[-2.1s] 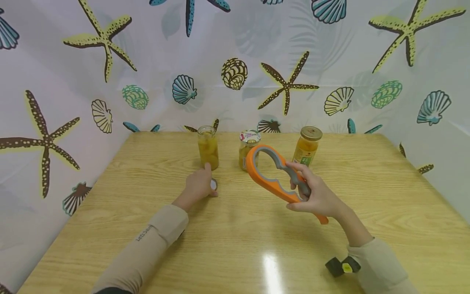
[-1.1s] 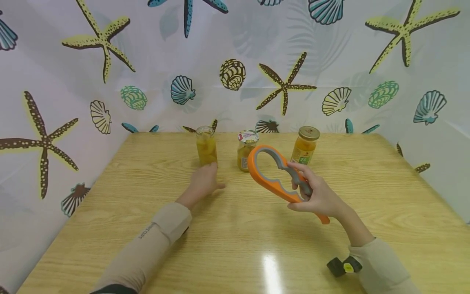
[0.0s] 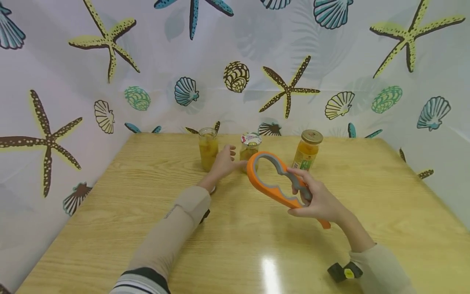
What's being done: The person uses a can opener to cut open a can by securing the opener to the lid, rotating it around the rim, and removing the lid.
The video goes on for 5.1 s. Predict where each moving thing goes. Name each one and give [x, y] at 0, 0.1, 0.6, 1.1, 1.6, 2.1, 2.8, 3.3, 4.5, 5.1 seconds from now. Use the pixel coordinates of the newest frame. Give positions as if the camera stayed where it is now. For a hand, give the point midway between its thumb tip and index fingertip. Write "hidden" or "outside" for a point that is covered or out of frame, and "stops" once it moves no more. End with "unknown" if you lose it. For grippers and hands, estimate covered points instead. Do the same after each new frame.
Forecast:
orange and gray jar opener: [283, 185] [283, 185] [279, 186] [280, 186] [280, 187] [280, 185] [286, 181] [287, 179] [283, 183] [274, 182]
short glass jar with white label: [248, 155] [248, 155] [249, 156] [251, 156] [251, 156] [252, 156] [256, 166] [259, 181] [259, 199] [261, 200]
white lid with colorful print: [251, 139] [251, 139] [252, 139] [251, 139] [252, 139] [253, 140] [258, 148] [264, 162] [263, 180] [265, 181]
left hand: [243, 154] [244, 152] [250, 148] [255, 144] [257, 146] [256, 148] [262, 157] [263, 172] [269, 189] [270, 189]
right hand: [288, 188] [287, 189] [286, 190] [286, 191] [286, 191] [287, 190] [291, 187] [294, 184] [288, 187] [279, 185]

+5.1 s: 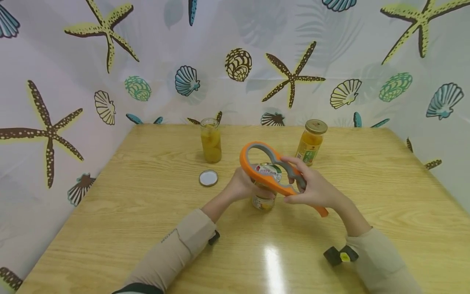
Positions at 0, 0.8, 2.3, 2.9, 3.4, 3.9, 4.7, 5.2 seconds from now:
right hand: [281, 177] [272, 166] [272, 169] [271, 168] stops

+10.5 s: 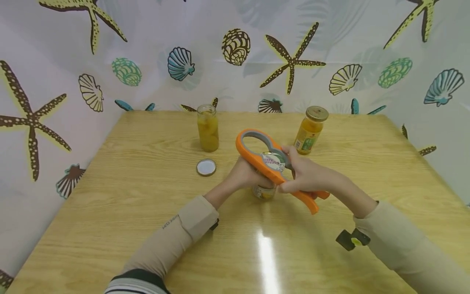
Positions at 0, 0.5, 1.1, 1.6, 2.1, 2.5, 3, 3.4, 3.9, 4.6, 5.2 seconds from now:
orange and gray jar opener: [274, 164] [273, 163] [275, 164] [274, 163] [275, 162] [276, 162] [283, 154] [289, 151] [291, 148] [295, 147] [295, 148]
short glass jar with white label: [265, 184] [265, 184] [267, 185] [267, 185] [268, 185] [268, 185] [269, 183] [271, 181] [268, 174] [261, 151] [258, 138]
white lid with colorful print: [273, 162] [272, 161] [274, 163] [272, 162] [272, 162] [273, 161] [282, 152] [287, 149] [291, 146] [295, 145] [295, 148]
left hand: [273, 171] [273, 172] [275, 176] [273, 175] [274, 177] [277, 174] [275, 174] [275, 177] [274, 171] [266, 148] [262, 135]
right hand: [278, 166] [279, 165] [281, 165] [279, 163] [280, 162] [282, 161] [288, 155] [295, 152] [297, 151] [300, 150] [300, 152]

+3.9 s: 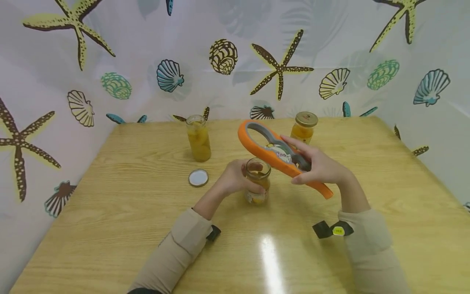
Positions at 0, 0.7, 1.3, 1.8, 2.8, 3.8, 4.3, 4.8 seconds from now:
short glass jar with white label: [257, 182] [250, 159] [247, 146] [246, 144] [245, 140] stops
left hand: [265, 179] [256, 155] [253, 142] [251, 138] [243, 136] [263, 149] [274, 150] [280, 146]

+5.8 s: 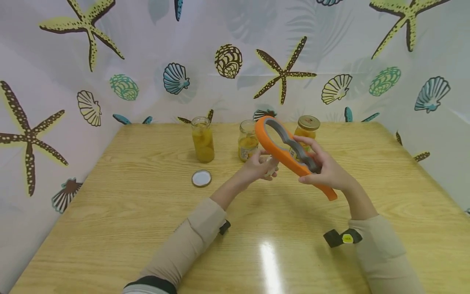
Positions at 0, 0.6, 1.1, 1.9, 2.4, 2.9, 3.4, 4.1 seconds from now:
orange and gray jar opener: [290, 153] [291, 158] [292, 158] [291, 160] [289, 161] [288, 162] [298, 158] [314, 181]
white lid with colorful print: [268, 164] [254, 169] [253, 174] [253, 178] [253, 178] [254, 178] [254, 177] hidden
left hand: [277, 154] [262, 160] [260, 166] [258, 170] [257, 171] [258, 171] [259, 173] [264, 175]
right hand: [294, 157] [296, 161] [297, 162] [297, 164] [296, 165] [296, 166] [304, 163] [319, 183]

